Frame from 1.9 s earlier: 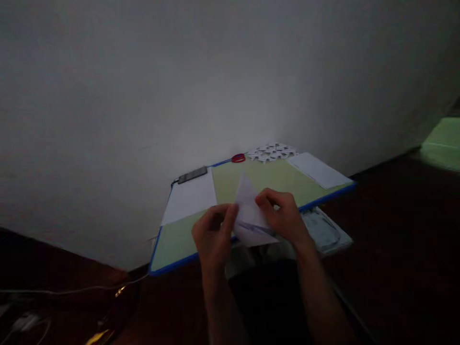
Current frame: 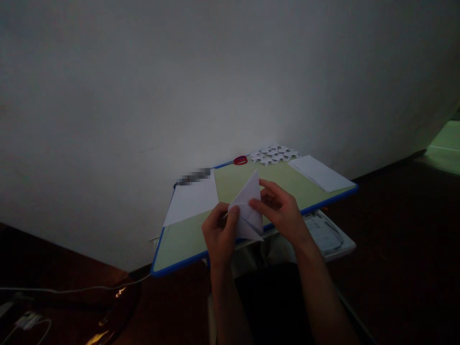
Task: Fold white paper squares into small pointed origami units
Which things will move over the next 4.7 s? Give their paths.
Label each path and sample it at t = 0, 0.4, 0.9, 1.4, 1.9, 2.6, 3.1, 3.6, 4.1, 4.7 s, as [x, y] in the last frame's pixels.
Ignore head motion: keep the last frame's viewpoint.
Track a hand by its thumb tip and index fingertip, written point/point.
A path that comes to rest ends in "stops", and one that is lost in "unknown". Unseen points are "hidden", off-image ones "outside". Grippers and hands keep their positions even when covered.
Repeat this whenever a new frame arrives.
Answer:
folded white origami paper: [247, 208] [251, 210] [263, 227] [237, 197] [249, 196] [243, 203] [247, 210] [246, 211] [244, 210] [241, 212]
left hand: [237, 208]/[236, 218] [241, 207]/[241, 212] [252, 217]/[252, 224] [232, 204]/[232, 202] [243, 206]/[239, 203] [242, 202]/[239, 199] [243, 207]/[239, 200] [244, 210]/[237, 197] [239, 207]/[233, 196] [233, 205]/[226, 196]
right hand: [251, 201]/[253, 182] [254, 199]/[254, 197] [275, 184]/[278, 202] [244, 214]/[244, 187] [262, 188]/[258, 198] [250, 201]/[247, 200] [251, 204]/[247, 196] [254, 206]/[246, 201] [252, 207]/[245, 199] [253, 224]/[245, 197]

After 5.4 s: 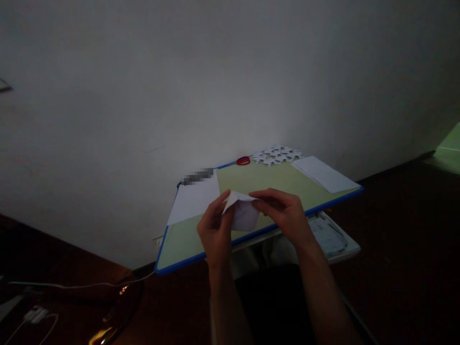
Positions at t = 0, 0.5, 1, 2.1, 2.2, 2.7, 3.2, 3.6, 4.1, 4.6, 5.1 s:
folded white origami paper: [244, 210] [250, 200] [248, 210] [256, 216] [256, 216] [258, 215] [263, 221] [265, 224] [263, 223] [252, 214] [254, 207]
left hand: [234, 206]/[228, 194] [240, 209]/[236, 195] [237, 208]/[234, 198] [242, 210]/[242, 209] [242, 211]/[243, 210] [244, 211]/[245, 208] [247, 214]/[250, 210] [249, 216]/[252, 212] [247, 214]/[248, 212] [228, 204]/[240, 204] [249, 209]/[245, 199]
right hand: [254, 203]/[250, 197] [264, 195]/[258, 186] [258, 202]/[249, 194] [256, 208]/[247, 202] [256, 208]/[247, 204] [262, 209]/[253, 201] [270, 218]/[254, 211] [266, 219]/[254, 212] [266, 222]/[249, 210] [260, 202]/[252, 198] [264, 195]/[256, 188]

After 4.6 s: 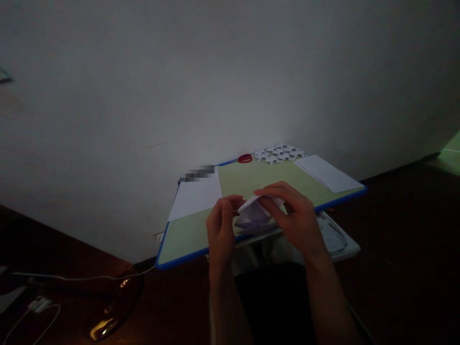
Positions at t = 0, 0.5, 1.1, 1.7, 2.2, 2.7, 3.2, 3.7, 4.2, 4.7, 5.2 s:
folded white origami paper: [254, 213] [255, 205] [249, 206] [254, 207] [257, 214] [248, 210] [250, 210] [252, 203] [250, 202] [252, 207] [256, 221]
left hand: [229, 202]/[241, 202] [250, 208]/[246, 197] [247, 203]/[247, 199] [250, 210]/[251, 202] [255, 212]/[255, 209] [238, 204]/[237, 203] [241, 202]/[240, 204] [254, 210]/[240, 195] [253, 214]/[244, 201] [246, 210]/[242, 210] [257, 224]/[256, 219]
right hand: [262, 200]/[254, 196] [266, 193]/[258, 186] [258, 202]/[253, 192] [263, 201]/[262, 199] [261, 207]/[262, 208] [258, 205]/[256, 206] [261, 203]/[256, 203] [259, 203]/[261, 188] [258, 212]/[254, 199] [256, 212]/[254, 207] [263, 222]/[258, 215]

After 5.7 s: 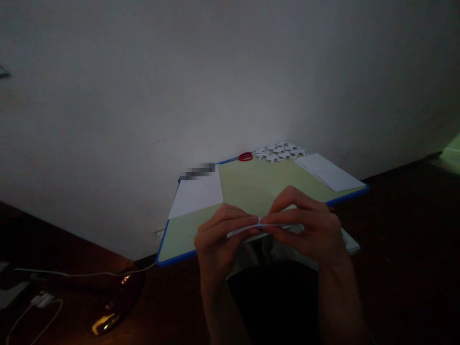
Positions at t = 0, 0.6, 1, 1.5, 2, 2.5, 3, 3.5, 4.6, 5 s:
folded white origami paper: [257, 225] [260, 225] [261, 227] [260, 223] [253, 234] [240, 231] [237, 223] [234, 218] [247, 233] [250, 237]
left hand: [259, 230]/[261, 225] [253, 229]/[254, 222] [257, 233]/[258, 228] [254, 227]/[255, 225] [249, 240]/[249, 233] [223, 233]/[226, 234] [208, 220]/[211, 222] [206, 218]/[207, 222] [249, 238]/[244, 237] [252, 243]/[247, 240]
right hand: [267, 229]/[262, 223] [266, 227]/[267, 224] [267, 229]/[266, 225] [261, 231]/[261, 220] [261, 235]/[261, 234] [256, 231]/[246, 221] [257, 227]/[254, 217] [264, 217]/[258, 209] [257, 238]/[256, 225] [258, 239]/[257, 238]

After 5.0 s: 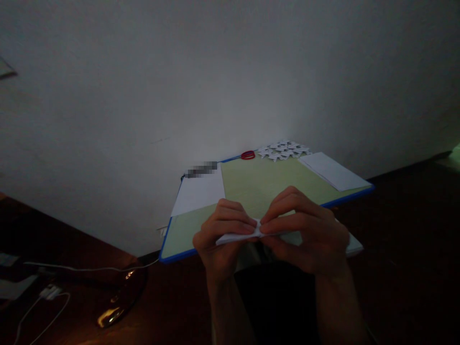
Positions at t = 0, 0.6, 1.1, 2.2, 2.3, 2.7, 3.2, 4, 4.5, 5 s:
folded white origami paper: [255, 233] [257, 235] [257, 236] [248, 209] [249, 202] [263, 206] [263, 203] [268, 209] stops
left hand: [256, 239]/[252, 236] [260, 240]/[256, 237] [263, 238]/[262, 236] [256, 223]/[248, 211] [257, 217]/[252, 211] [258, 215]/[257, 221] [248, 210]/[247, 210] [254, 214]/[252, 218] [254, 214]/[250, 222] [255, 211]/[251, 206]
right hand: [262, 235]/[262, 234] [263, 232]/[263, 237] [265, 235]/[265, 238] [266, 210]/[271, 210] [267, 205]/[272, 207] [256, 213]/[253, 202] [256, 211]/[261, 205] [263, 202]/[243, 206] [266, 201]/[269, 200] [280, 191]/[274, 191]

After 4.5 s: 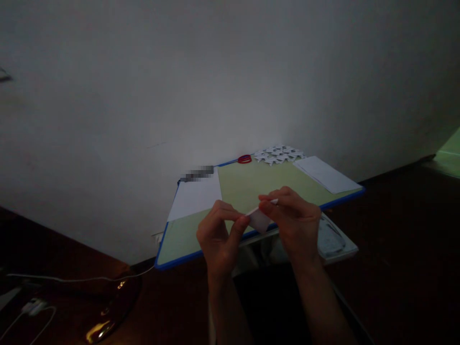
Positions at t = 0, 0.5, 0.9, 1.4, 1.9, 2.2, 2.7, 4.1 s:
left hand: [248, 217]/[245, 225] [249, 214]/[245, 209] [248, 212]/[245, 213] [256, 219]/[259, 218] [264, 223]/[262, 223] [262, 216]/[265, 217] [259, 209]/[249, 220] [251, 219]/[249, 219]
right hand: [259, 204]/[262, 203] [272, 194]/[267, 194] [277, 193]/[270, 188] [264, 218]/[262, 216] [263, 217]/[260, 216] [263, 211]/[265, 214] [264, 201]/[264, 205] [258, 220]/[255, 216]

